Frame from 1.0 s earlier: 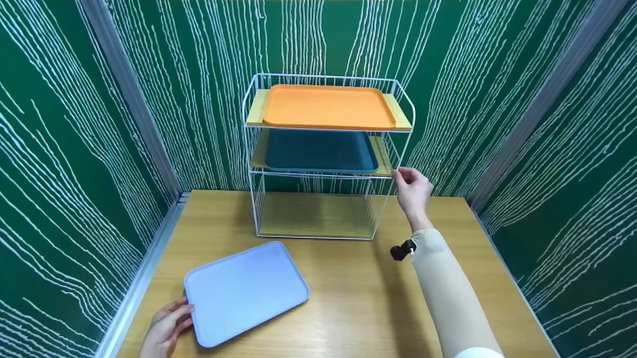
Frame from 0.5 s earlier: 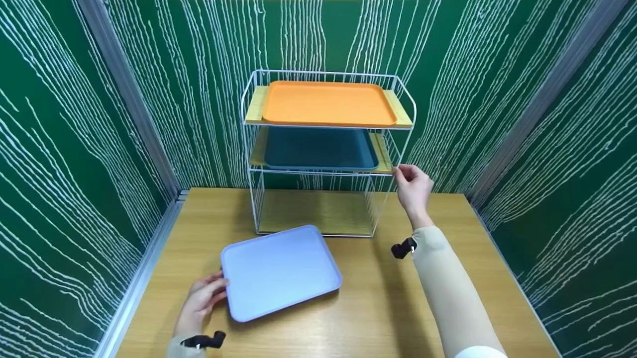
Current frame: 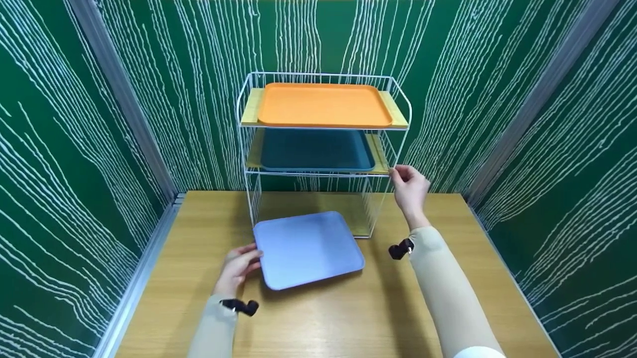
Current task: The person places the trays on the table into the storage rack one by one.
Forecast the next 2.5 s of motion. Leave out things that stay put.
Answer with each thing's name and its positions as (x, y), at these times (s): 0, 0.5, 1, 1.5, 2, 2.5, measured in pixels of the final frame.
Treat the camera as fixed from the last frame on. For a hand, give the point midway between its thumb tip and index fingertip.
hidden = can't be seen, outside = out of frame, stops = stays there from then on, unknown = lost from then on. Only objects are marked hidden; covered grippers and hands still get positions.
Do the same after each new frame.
light blue plastic tray: (309, 249) (320, 232) (319, 221) (320, 217) (321, 219) hidden
left hand: (273, 248) (285, 229) (289, 216) stops

